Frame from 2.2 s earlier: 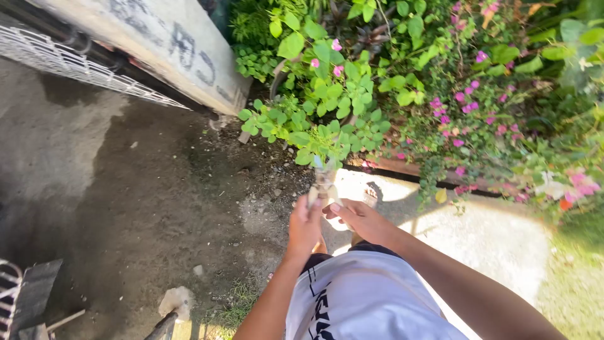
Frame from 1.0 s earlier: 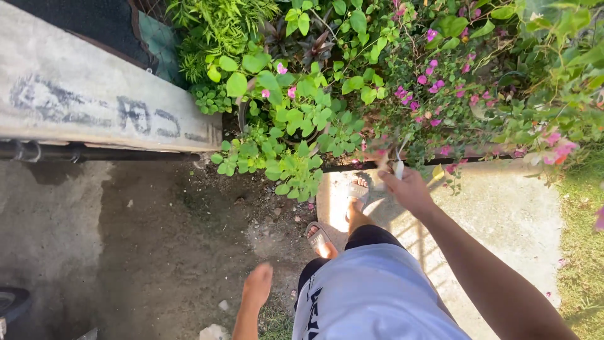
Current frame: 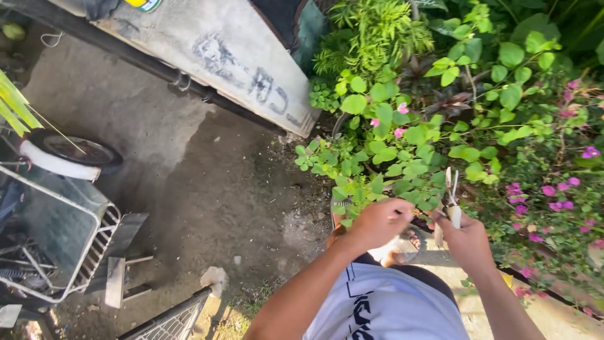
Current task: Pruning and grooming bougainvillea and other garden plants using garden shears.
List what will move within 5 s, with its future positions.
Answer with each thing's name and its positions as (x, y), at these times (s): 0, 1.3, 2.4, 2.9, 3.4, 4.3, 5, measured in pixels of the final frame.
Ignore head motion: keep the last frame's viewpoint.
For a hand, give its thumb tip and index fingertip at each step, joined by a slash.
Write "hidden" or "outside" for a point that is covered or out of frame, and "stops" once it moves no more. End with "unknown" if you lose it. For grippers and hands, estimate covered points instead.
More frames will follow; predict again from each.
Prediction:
white-handled garden shears: (450, 208) (399, 97) (384, 108) (376, 105) (400, 151) (361, 178) (343, 151)
right hand: (439, 217)/(433, 216) (384, 108)/(384, 104) (371, 116)/(371, 118) (364, 112)/(365, 115) (387, 159)/(389, 160) (352, 186)/(356, 189) (333, 151)/(339, 158)

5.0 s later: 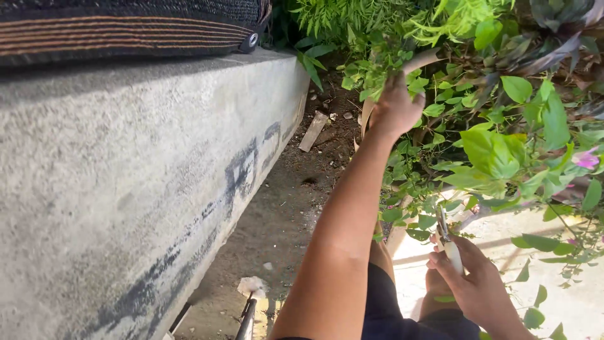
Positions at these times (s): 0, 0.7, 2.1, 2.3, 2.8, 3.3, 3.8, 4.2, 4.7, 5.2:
white-handled garden shears: (446, 241) (444, 236) outside outside outside outside outside outside outside outside
left hand: (421, 91)/(393, 65) (384, 128)/(369, 108) outside outside outside outside outside outside outside outside
right hand: (435, 255)/(437, 248) (433, 250)/(439, 236) outside outside outside outside outside outside outside outside

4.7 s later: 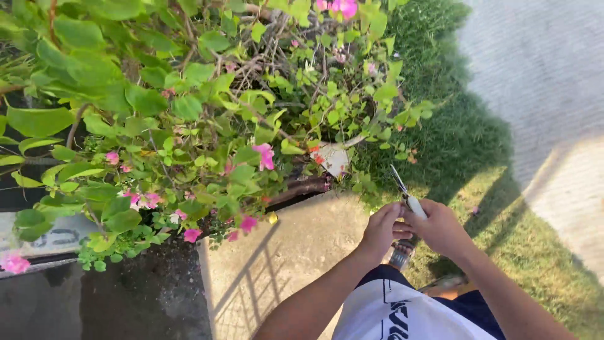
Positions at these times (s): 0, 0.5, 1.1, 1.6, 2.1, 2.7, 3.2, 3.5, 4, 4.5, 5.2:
white-handled garden shears: (409, 196) (511, 108) (529, 29) outside outside outside outside outside (349, 4) (346, 18) (338, 20)
left hand: (395, 208)/(408, 208) (504, 116)/(507, 110) (546, 20)/(534, 26) outside/(481, 2) (446, 27)/(439, 29) outside (366, 19)/(363, 23) (338, 23)/(341, 33) (336, 27)/(342, 29) stops
right hand: (404, 214)/(407, 217) (522, 126)/(518, 123) (547, 40)/(547, 44) outside/(502, 6) outside outside outside/(434, 1) outside/(396, 6) outside/(356, 11) (359, 13)/(362, 16) (344, 21)/(349, 22)

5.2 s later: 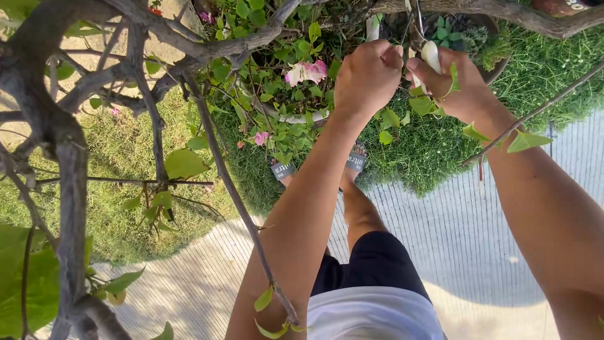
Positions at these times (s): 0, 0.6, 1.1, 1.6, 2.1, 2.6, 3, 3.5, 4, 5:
white-handled garden shears: (421, 52) (423, 50) (422, 50) (443, 118) (427, 212) (406, 227) (441, 205) (475, 186) (472, 200) (576, 98)
leafy green bougainvillea sprig: (418, 98) (421, 102) (416, 106) (373, 161) (357, 252) (344, 274) (354, 236) hidden hidden hidden
thin twig with a single leaf: (525, 119) (525, 119) (525, 119) (525, 119) (525, 119) (525, 119) (525, 119) (525, 119) (534, 93) (564, 97)
left hand: (397, 49)/(395, 63) (399, 50)/(396, 67) (390, 60)/(391, 74) (356, 123)/(355, 128) (342, 194)/(346, 201) (332, 211)/(334, 214) (351, 183)/(340, 179) (446, 115)/(439, 106) (552, 95)/(520, 91) (547, 102)/(535, 94)
right hand: (409, 66)/(410, 76) (409, 59)/(411, 71) (406, 63)/(420, 73) (429, 132)/(430, 124) (403, 224)/(392, 213) (396, 238)/(385, 223) (431, 217)/(416, 209) (472, 202)/(455, 193) (465, 216)/(450, 207) (557, 123)/(527, 115)

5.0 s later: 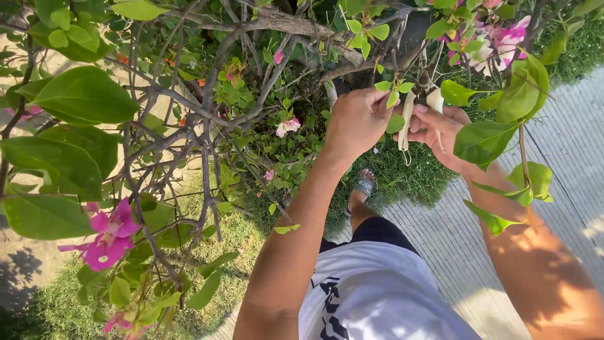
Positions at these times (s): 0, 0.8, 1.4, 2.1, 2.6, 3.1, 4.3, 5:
white-handled garden shears: (424, 93) (425, 81) (429, 75) (431, 78) (431, 80) (421, 119) (389, 163) (386, 162)
thin twig with a single leaf: (394, 94) (402, 94) (404, 94) (405, 97) (404, 99) (364, 126) (371, 192) (370, 198)
left hand: (395, 99)/(393, 97) (397, 101)/(399, 95) (403, 100)/(400, 106) (406, 96)/(402, 107) (402, 98)/(400, 105) (366, 135)/(365, 142) (382, 183)/(380, 172) (374, 181)/(374, 170)
right hand: (422, 107)/(408, 108) (430, 84)/(420, 95) (422, 81)/(417, 98) (419, 83)/(416, 95) (416, 85)/(412, 100) (412, 135)/(406, 126) (392, 185)/(379, 182) (390, 183)/(383, 188)

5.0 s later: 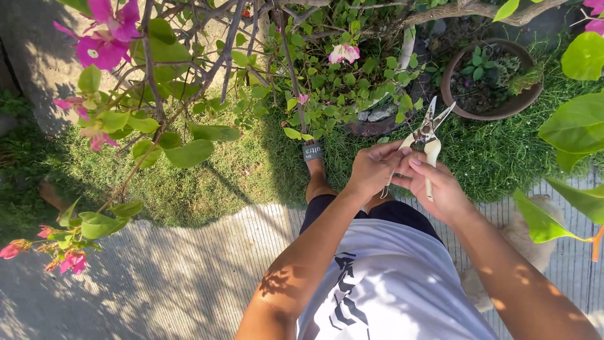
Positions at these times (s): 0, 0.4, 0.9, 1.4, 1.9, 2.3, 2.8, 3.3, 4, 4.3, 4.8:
white-handled garden shears: (425, 135) (424, 143) (442, 136) (431, 154) (425, 159) (417, 150) (390, 167) (321, 189) (358, 198) (365, 197) (322, 181)
left hand: (400, 154)/(406, 143) (382, 147)/(387, 138) (344, 147)/(348, 140) (368, 95)/(369, 82) (372, 120)/(370, 101) (360, 120)/(355, 93) (345, 139)/(347, 119) (263, 137)/(265, 134) (254, 110)/(255, 92) (251, 112)/(259, 100) (270, 78)/(267, 69)
right hand: (417, 160)/(406, 162) (415, 161)/(412, 161) (428, 153)/(435, 158) (419, 170)/(420, 173) (413, 173)/(415, 176) (406, 165)/(407, 165) (380, 178)/(380, 180) (311, 198)/(311, 201) (348, 211)/(349, 215) (355, 210)/(356, 213) (313, 195)/(313, 194)

